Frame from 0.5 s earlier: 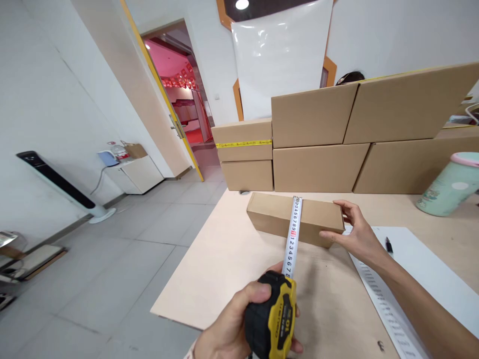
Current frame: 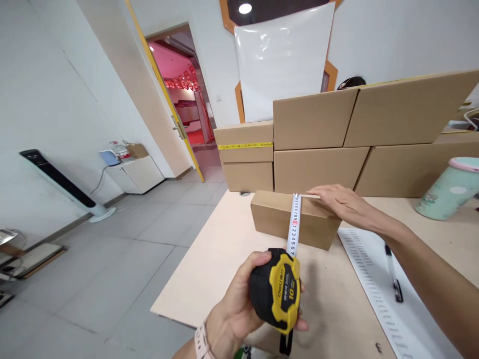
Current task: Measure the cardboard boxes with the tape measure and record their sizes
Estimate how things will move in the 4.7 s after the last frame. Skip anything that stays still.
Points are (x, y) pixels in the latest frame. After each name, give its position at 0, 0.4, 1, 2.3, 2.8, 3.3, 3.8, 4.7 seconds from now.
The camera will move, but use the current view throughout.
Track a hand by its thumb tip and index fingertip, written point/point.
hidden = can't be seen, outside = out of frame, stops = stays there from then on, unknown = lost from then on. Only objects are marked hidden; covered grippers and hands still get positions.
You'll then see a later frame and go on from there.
yellow and black tape measure: (275, 289) (281, 280) (287, 288) (289, 292) (289, 291) (303, 302) (286, 314) (263, 273)
left hand: (270, 253)/(292, 260) (277, 243)/(301, 258) (284, 245)/(307, 263) (286, 251)/(307, 267) (285, 250)/(306, 269) (316, 295)/(315, 250) outside/(309, 280) (257, 293)/(277, 249)
right hand: (321, 195)/(306, 195) (310, 185)/(297, 193) (312, 186)/(299, 195) (312, 186)/(299, 195) (311, 186)/(299, 196) (366, 188)/(360, 195) (407, 268)/(390, 242) (325, 276)/(320, 282)

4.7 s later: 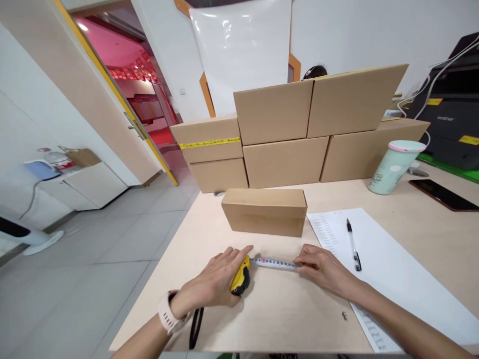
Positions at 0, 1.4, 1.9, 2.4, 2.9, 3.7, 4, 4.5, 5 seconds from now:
yellow and black tape measure: (240, 275) (229, 264) stops
black and clear pen: (353, 244) (366, 230) (373, 233) stops
left hand: (233, 299)/(252, 248) (361, 306)/(343, 261) (360, 308)/(343, 260) (361, 306)/(344, 262) stops
right hand: (298, 266)/(294, 272) (341, 218)/(332, 221) (337, 232)/(353, 242) stops

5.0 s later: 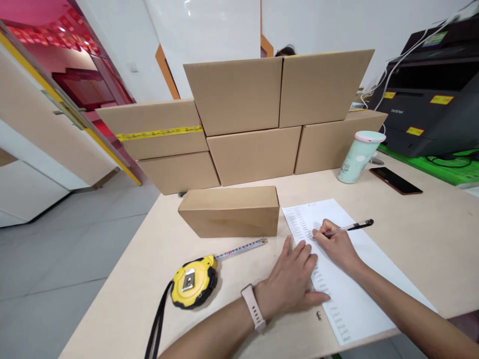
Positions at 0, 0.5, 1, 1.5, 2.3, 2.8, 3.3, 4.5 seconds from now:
right hand: (314, 230)/(327, 238) (316, 230)/(328, 237) (316, 231)/(328, 237) (315, 230)/(328, 236) (317, 230)/(329, 236) (317, 229)/(330, 236) (318, 230)/(330, 236) (354, 220)/(341, 211)

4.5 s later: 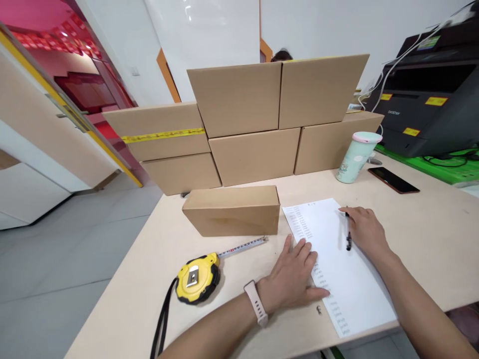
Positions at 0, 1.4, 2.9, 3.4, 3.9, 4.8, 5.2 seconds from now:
small cardboard box with shipping label: (232, 210) (234, 217) (240, 266) stops
yellow and black tape measure: (198, 278) (173, 321) (122, 304) (118, 308) (114, 311) (120, 318) (122, 315)
black and clear pen: (348, 230) (334, 238) stops
left hand: (332, 297)/(318, 256) (186, 330)/(200, 277) (134, 307)/(171, 277) (134, 295)/(165, 282) (125, 305)/(154, 291) (123, 293)/(120, 308) (126, 292)/(124, 306)
right hand: (352, 218)/(340, 210) (237, 216)/(232, 191) (282, 227)/(277, 221) (279, 239)/(274, 235) (278, 235)/(273, 234) (278, 234)/(278, 235) (279, 233)/(278, 234)

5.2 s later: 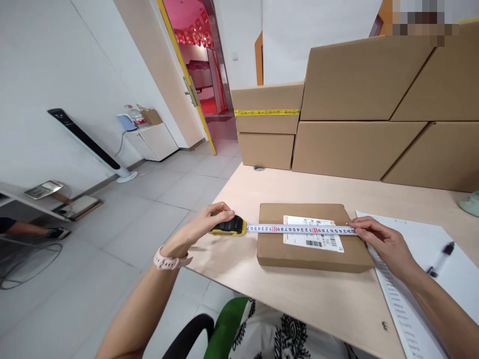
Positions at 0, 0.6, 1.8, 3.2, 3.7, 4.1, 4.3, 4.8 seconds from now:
yellow and black tape measure: (229, 225) (230, 225) (230, 225) (227, 238) (248, 328) (343, 325) (351, 306) (328, 303)
left hand: (236, 212)/(230, 220) (236, 212)/(229, 222) (236, 213)/(230, 222) (228, 250)/(251, 227) (250, 351)/(282, 307) (344, 337)/(343, 304) (343, 286)/(345, 277) (327, 273)/(334, 269)
right hand: (356, 228)/(350, 229) (355, 229)/(351, 229) (356, 229)/(351, 229) (356, 229)/(351, 229) (387, 209)/(379, 205) (324, 207)/(314, 204) (311, 202)/(304, 202) (312, 205)/(307, 208)

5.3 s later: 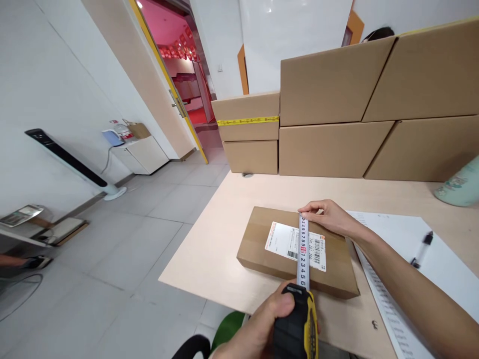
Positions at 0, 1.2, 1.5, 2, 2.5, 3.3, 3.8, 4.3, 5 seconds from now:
small cardboard box with shipping label: (296, 250) (296, 249) (296, 249) (296, 249) (296, 249) (296, 249) (303, 234) (306, 214) (318, 232)
yellow and black tape measure: (296, 322) (298, 324) (297, 325) (297, 324) (296, 324) (221, 299) (217, 259) (242, 287) (236, 271)
left hand: (287, 295)/(308, 295) (290, 299)/(304, 284) (287, 298)/(303, 284) (291, 299)/(305, 284) (286, 298)/(305, 285) (210, 299)/(216, 258) (195, 249)/(218, 226) (237, 249)/(269, 242) (246, 238)/(276, 251)
right hand: (300, 214)/(298, 216) (299, 214)/(298, 217) (299, 214)/(298, 216) (299, 214)/(298, 216) (299, 215)/(297, 217) (360, 268)/(347, 250) (346, 267)/(347, 226) (331, 227)/(349, 215) (365, 197)/(343, 195)

